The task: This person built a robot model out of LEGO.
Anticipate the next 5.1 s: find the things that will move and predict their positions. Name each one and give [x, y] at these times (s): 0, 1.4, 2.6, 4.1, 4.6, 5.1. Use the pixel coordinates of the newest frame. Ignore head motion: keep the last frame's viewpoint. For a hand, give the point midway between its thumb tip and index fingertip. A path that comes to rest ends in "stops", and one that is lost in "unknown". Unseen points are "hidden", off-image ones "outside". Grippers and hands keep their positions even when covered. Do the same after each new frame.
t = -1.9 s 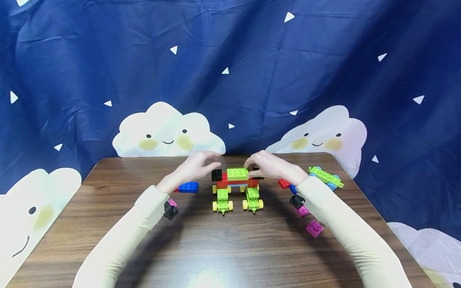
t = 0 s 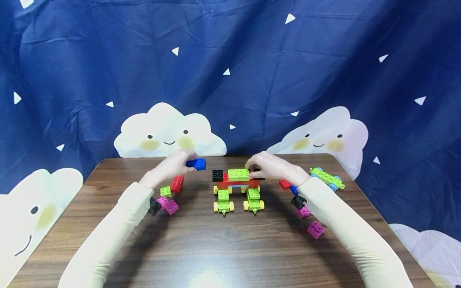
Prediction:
blue 2x4 brick: [196, 164] [237, 168] stops
left hand: [203, 165] [245, 169] [247, 170] [248, 170] [243, 169] [241, 170]
right hand: [252, 175] [261, 172] [266, 173] stops

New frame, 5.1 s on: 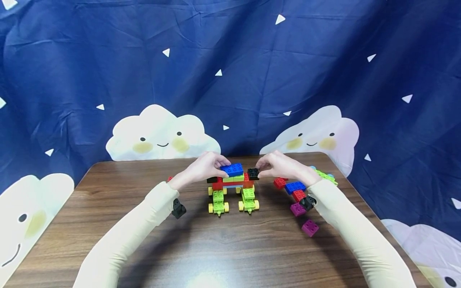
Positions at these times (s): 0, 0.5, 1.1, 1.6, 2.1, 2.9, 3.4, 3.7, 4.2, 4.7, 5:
right hand: [262, 173] [262, 173] [262, 174] [261, 173] [250, 170] [247, 171] [248, 172] [248, 172] [250, 170] [276, 163] [295, 170]

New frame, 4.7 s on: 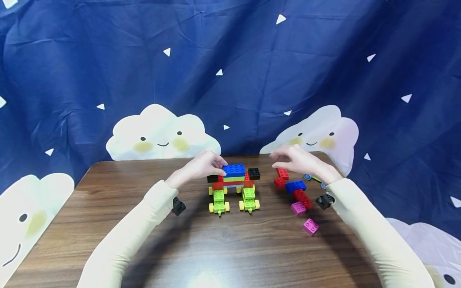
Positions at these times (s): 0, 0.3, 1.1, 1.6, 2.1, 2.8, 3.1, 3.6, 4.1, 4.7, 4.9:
blue 2x4 brick: [295, 186] [295, 186] [297, 186] [299, 183] [298, 169] [271, 159] [261, 158] [246, 162] [238, 163] [235, 166] [235, 166]
right hand: [277, 163] [296, 170] [307, 185] [310, 182] [310, 168] [285, 158] [275, 157] [260, 161] [251, 163] [248, 167] [248, 167]

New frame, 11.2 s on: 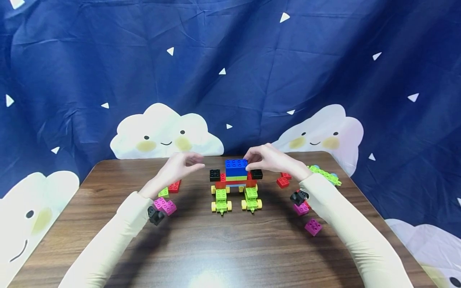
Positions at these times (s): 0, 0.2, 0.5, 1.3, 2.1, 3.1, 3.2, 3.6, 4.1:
red 2x4 brick: [174, 186] [174, 186] [174, 186] [177, 185] [181, 176] [219, 159] [221, 159] [225, 160] [228, 161]
left hand: [210, 163] [202, 163] [189, 167] [186, 181] [188, 176] [229, 158] [231, 159] [234, 161] [238, 160]

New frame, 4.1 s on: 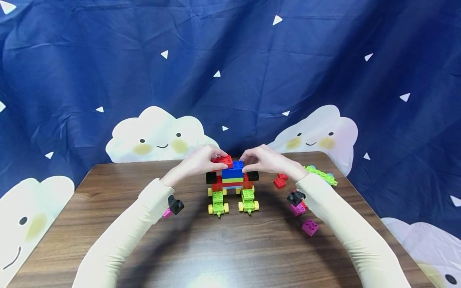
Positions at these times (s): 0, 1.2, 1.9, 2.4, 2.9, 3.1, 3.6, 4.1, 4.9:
left hand: [233, 162] [234, 163] [234, 163] [230, 163] [232, 162] [233, 162] [232, 162] [229, 162] [220, 162]
right hand: [247, 168] [247, 167] [248, 167] [248, 167] [248, 167] [247, 167] [247, 167] [248, 167] [268, 153]

